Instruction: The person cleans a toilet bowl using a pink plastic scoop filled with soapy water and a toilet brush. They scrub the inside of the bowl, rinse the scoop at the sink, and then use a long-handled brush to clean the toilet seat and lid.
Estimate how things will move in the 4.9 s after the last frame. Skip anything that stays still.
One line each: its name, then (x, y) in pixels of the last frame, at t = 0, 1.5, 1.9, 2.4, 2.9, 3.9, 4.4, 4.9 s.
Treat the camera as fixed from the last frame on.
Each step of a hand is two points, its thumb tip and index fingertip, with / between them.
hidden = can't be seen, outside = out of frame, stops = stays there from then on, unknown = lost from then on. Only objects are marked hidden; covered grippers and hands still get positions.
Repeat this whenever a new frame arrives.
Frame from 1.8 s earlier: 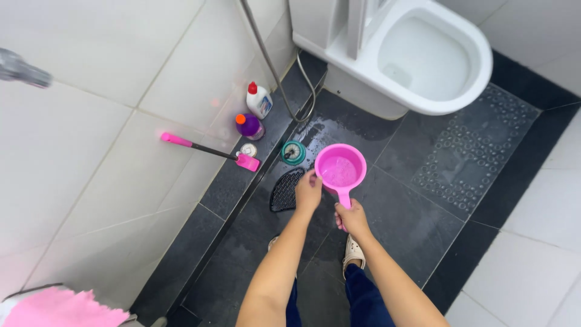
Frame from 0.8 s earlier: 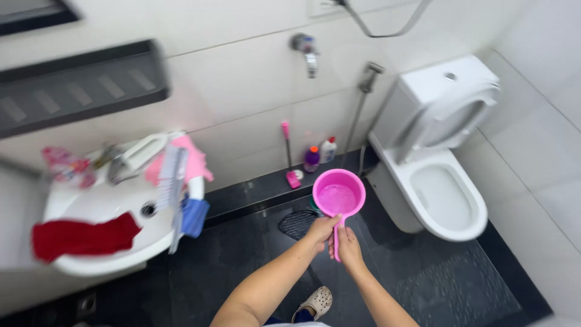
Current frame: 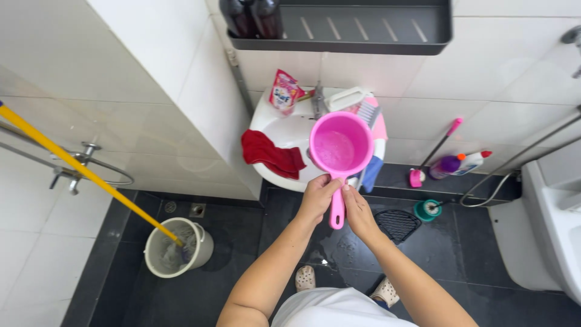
pink plastic water scoop: (341, 146) (320, 138) (324, 144) (318, 146) (321, 154) stops
chrome sink faucet lever: (319, 94) (320, 75) (325, 81) (329, 92) stops
left hand: (340, 178)/(345, 178) (291, 127)/(289, 130) (291, 126)/(291, 129) (283, 117)/(284, 110) (315, 121)/(317, 119) (302, 108)/(308, 107) (306, 110)/(309, 108) (319, 113)/(325, 114)
right hand: (346, 188)/(335, 188) (313, 76)/(317, 76) (319, 75)/(323, 75) (310, 97)/(313, 104) (317, 126)/(312, 126) (308, 149)/(310, 146) (316, 117)/(316, 114) (310, 130)/(309, 131)

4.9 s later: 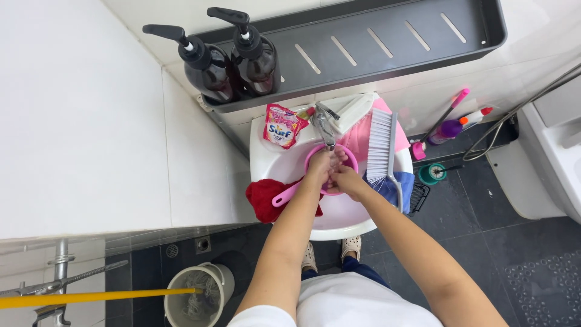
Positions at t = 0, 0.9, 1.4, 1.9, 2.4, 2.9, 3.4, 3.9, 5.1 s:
pink plastic water scoop: (330, 170) (330, 170) (330, 170) (336, 171) (332, 171) (337, 180) stops
chrome sink faucet lever: (328, 112) (328, 112) (335, 119) (342, 117) (337, 122) (337, 122) (334, 123) (335, 122) (331, 114)
left hand: (334, 148)/(341, 148) (335, 160)/(339, 156) (336, 165)/(337, 159) (330, 179)/(322, 164) (324, 169)/(321, 159) (333, 161)/(334, 158) (325, 164)/(326, 154) (325, 173)/(324, 163) (331, 157)/(334, 154)
right hand: (331, 173)/(329, 173) (344, 153)/(340, 151) (352, 141)/(346, 127) (360, 142)/(353, 126) (333, 156)/(331, 154) (348, 158)/(343, 156) (354, 146)/(343, 135) (357, 143)/(345, 132) (343, 157)/(334, 160)

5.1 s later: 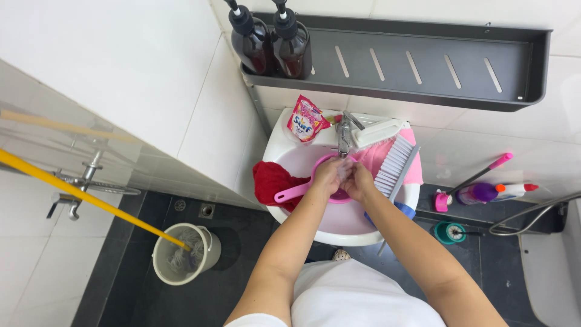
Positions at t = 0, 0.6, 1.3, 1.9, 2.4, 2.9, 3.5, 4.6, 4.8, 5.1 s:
pink plastic water scoop: (337, 180) (337, 180) (331, 179) (323, 175) (324, 172) (327, 173) (330, 174) (348, 226) (396, 279) outside
chrome sink faucet lever: (354, 121) (354, 121) (354, 121) (343, 119) (340, 116) (334, 117) (344, 119) stops
left hand: (343, 159)/(346, 157) (337, 162)/(339, 159) (335, 158)/(337, 153) (310, 163)/(309, 151) (301, 167)/(305, 159) (305, 168)/(306, 161) (315, 181)/(308, 152) (319, 239)/(326, 201) (363, 286)/(374, 241) outside/(428, 286)
right hand: (353, 162)/(344, 162) (348, 166)/(346, 161) (346, 151)/(349, 144) (337, 134)/(342, 121) (336, 134)/(343, 119) (329, 135)/(329, 126) (339, 189)/(339, 182) (357, 255)/(355, 249) (406, 310)/(405, 304) outside

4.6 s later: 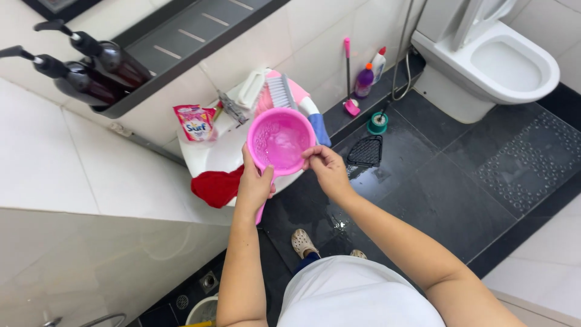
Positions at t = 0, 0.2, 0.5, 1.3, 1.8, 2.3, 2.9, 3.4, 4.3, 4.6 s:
pink plastic water scoop: (281, 143) (334, 136) (401, 136) (388, 148) (376, 167) (380, 175) (428, 142) (485, 143) (525, 86) (546, 74)
gray scrub brush with white bristles: (283, 98) (283, 98) (283, 98) (283, 98) (287, 111) (278, 114) (377, 87) (468, 94) (511, 47) (530, 37)
left hand: (272, 168)/(251, 140) (324, 162)/(302, 131) (390, 159)/(367, 132) (370, 165)/(354, 139) (308, 146)/(307, 141) (308, 145)/(306, 138) (373, 126)/(378, 112) (467, 125)/(451, 120) (510, 71)/(503, 62) (530, 59)/(525, 49)
right hand: (310, 158)/(305, 156) (370, 157)/(366, 154) (416, 165)/(399, 168) (373, 165)/(369, 168) (361, 180)/(352, 182) (366, 186)/(359, 192) (410, 158)/(409, 161) (469, 163)/(470, 165) (527, 101)/(521, 104) (547, 89)/(546, 95)

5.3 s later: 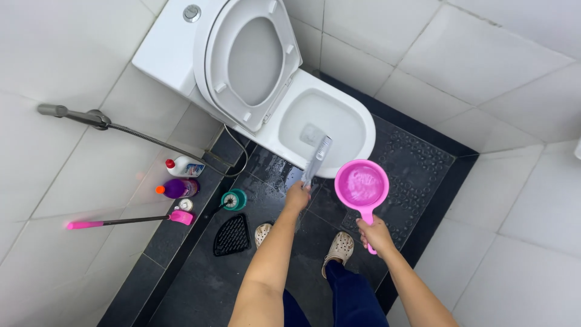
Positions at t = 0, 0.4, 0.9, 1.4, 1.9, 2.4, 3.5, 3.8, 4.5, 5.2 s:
pink plastic water scoop: (361, 185) (333, 165) (291, 145) (283, 130) (299, 114) (347, 96) (385, 129) (375, 151) (303, 160) (281, 138)
gray scrub brush with white bristles: (316, 161) (283, 156) (253, 138) (258, 130) (275, 115) (297, 85) (355, 120) (347, 148) (262, 148) (247, 145)
left hand: (309, 185)/(307, 186) (274, 177)/(272, 179) (251, 169)/(252, 169) (255, 159)/(256, 159) (270, 145)/(270, 144) (294, 113)/(294, 112) (340, 146)/(340, 146) (332, 170)/(332, 169) (257, 173)/(258, 171) (247, 173)/(248, 168)
right hand: (357, 219)/(359, 223) (327, 197)/(329, 199) (284, 172)/(288, 175) (277, 157)/(281, 160) (293, 137)/(295, 142) (337, 123)/(338, 126) (370, 155)/(371, 159) (360, 173)/(358, 178) (293, 189)/(294, 193) (273, 165)/(275, 169)

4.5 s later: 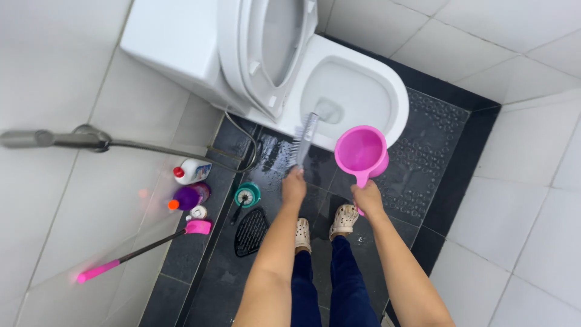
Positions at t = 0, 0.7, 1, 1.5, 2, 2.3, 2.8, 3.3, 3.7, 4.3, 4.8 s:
pink plastic water scoop: (361, 152) (342, 130) (357, 138) (378, 80) (411, 12) outside outside outside outside outside outside
gray scrub brush with white bristles: (304, 141) (293, 140) (274, 101) (271, 85) outside (246, 52) outside outside (197, 6) outside outside
left hand: (298, 171)/(298, 167) (292, 174)/(291, 167) (280, 166)/(276, 147) (286, 150)/(275, 133) (327, 36)/(315, 18) (294, 114)/(283, 98) (309, 36)/(303, 26) (305, 11)/(299, 1) (235, 71)/(221, 68) outside outside
right hand: (353, 187)/(355, 191) (335, 164)/(338, 168) (350, 172)/(353, 176) (376, 124)/(379, 133) (424, 50)/(422, 64) outside/(431, 13) outside outside outside outside outside

